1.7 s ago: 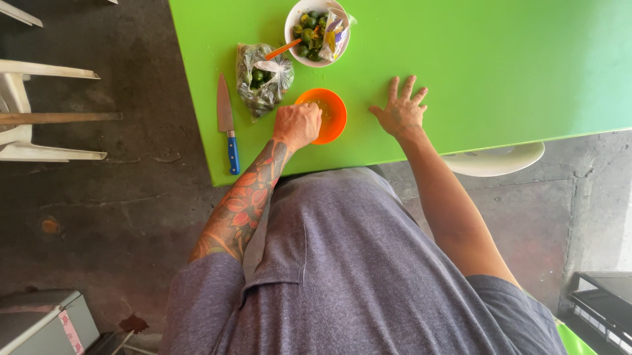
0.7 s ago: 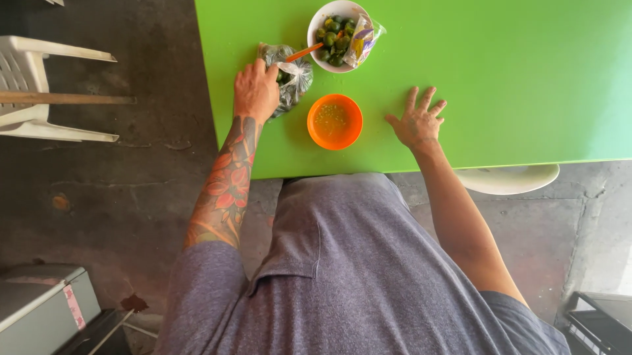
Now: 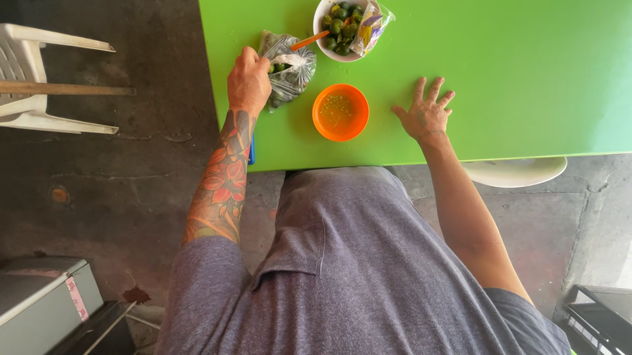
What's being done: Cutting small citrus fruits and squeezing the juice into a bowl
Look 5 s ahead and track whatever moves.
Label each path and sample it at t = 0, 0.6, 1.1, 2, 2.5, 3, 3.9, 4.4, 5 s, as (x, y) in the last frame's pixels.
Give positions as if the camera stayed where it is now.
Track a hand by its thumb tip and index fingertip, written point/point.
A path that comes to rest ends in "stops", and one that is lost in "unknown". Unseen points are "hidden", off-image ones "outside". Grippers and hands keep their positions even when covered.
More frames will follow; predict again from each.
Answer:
knife with blue handle: (252, 151) hidden hidden (243, 107) (258, 73) (376, 82) (386, 91) (339, 95) (319, 76)
small green citrus fruit: hidden hidden (274, 60) (335, 82) (355, 81) (361, 73) (357, 79) (356, 74) (352, 68)
left hand: (259, 72)/(265, 70) (283, 59)/(265, 41) (278, 63)/(267, 55) (257, 138)/(242, 125) (266, 114)/(258, 109) (340, 109)/(332, 102) (343, 108)/(335, 108) (310, 114)/(303, 119) (307, 109)/(300, 104)
right hand: (393, 107)/(424, 79) (393, 108)/(424, 80) (393, 108)/(425, 80) (343, 91)/(332, 70) (361, 91)/(353, 67) (365, 87)/(366, 63) (353, 95)/(364, 70) (358, 86)/(362, 69) (348, 82)/(357, 61)

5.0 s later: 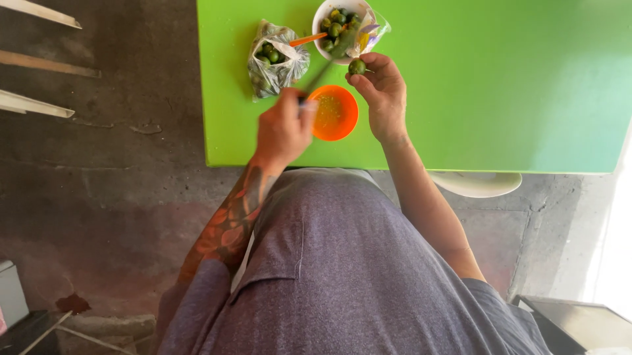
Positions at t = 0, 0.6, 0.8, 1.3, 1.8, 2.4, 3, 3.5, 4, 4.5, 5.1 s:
knife with blue handle: (324, 71) (227, 113) stops
small green citrus fruit: (357, 67) (332, 114) (331, 113) (324, 108) (325, 103) (323, 102) (320, 97) (318, 102) (320, 100) (331, 64) (329, 59)
left hand: (309, 102)/(301, 98) (286, 119)/(281, 104) (328, 124)/(332, 104) (326, 113)/(321, 106) (326, 111)/(321, 111) (329, 108)/(319, 111) (317, 105)/(319, 105) (322, 111)/(315, 108) (324, 105)/(314, 110) (330, 65)/(329, 63) (267, 64)/(250, 51)
right hand: (352, 80)/(362, 61) (334, 116)/(334, 107) (334, 112)/(331, 109) (379, 104)/(397, 91) (369, 118)/(397, 92) stops

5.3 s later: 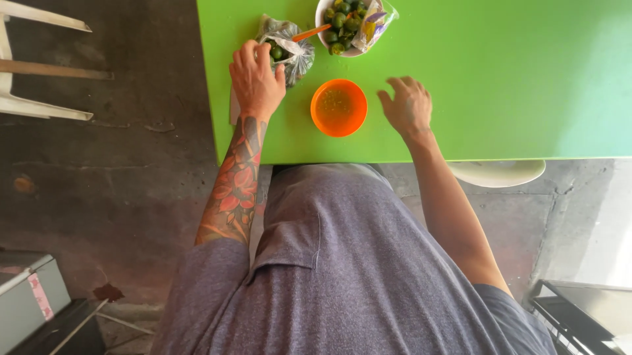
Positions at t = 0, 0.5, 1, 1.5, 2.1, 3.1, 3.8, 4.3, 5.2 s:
knife with blue handle: (233, 110) (233, 110) (233, 110) (233, 110) (233, 110) (233, 110) (237, 107) (291, 92) (350, 119)
clear plastic bag of citrus fruits: (287, 53) (278, 53) (264, 51) (275, 59) (282, 61) (275, 59) (277, 65) stops
small green citrus fruit: hidden hidden hidden hidden hidden (269, 58) (326, 89) (352, 104) (351, 113)
left hand: (280, 64)/(266, 50) (266, 68)/(267, 69) (292, 72)/(276, 47) (284, 71)/(283, 62) (279, 75)/(267, 75) (271, 65)/(264, 54) (253, 133)/(235, 117) (283, 131)/(280, 118) (315, 133)/(321, 130)
right hand: (377, 92)/(387, 80) (295, 69)/(303, 53) (287, 65)/(286, 69) (367, 101)/(373, 96) (347, 100)/(347, 94) (286, 71)/(287, 58) (331, 97)/(324, 80) (353, 113)/(356, 96) (350, 122)/(356, 109)

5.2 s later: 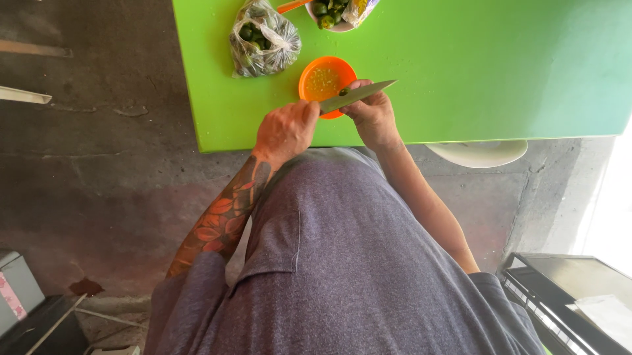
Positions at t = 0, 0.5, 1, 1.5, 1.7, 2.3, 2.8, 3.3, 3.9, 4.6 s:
knife with blue handle: (346, 99) (333, 92) (258, 101) (255, 108) stops
small green citrus fruit: (345, 93) (339, 93) (334, 94) (330, 96) (326, 92) (323, 83) (321, 79) (327, 63) hidden hidden
left hand: (308, 115)/(314, 111) (312, 115)/(307, 107) (262, 117)/(251, 110) (330, 105)/(330, 86) (327, 100)/(325, 87) (327, 90)/(319, 90) (327, 89)/(319, 88) (328, 64)/(323, 66) (247, 74)/(230, 53) (248, 55)/(252, 54)
right hand: (343, 102)/(349, 89) (325, 102)/(333, 87) (335, 97)/(335, 87) (333, 93)/(328, 93) (348, 89)/(349, 85) (360, 109)/(380, 81) (360, 109)/(380, 80) (360, 109)/(381, 79) (363, 100)/(368, 91) (278, 44)/(287, 44)

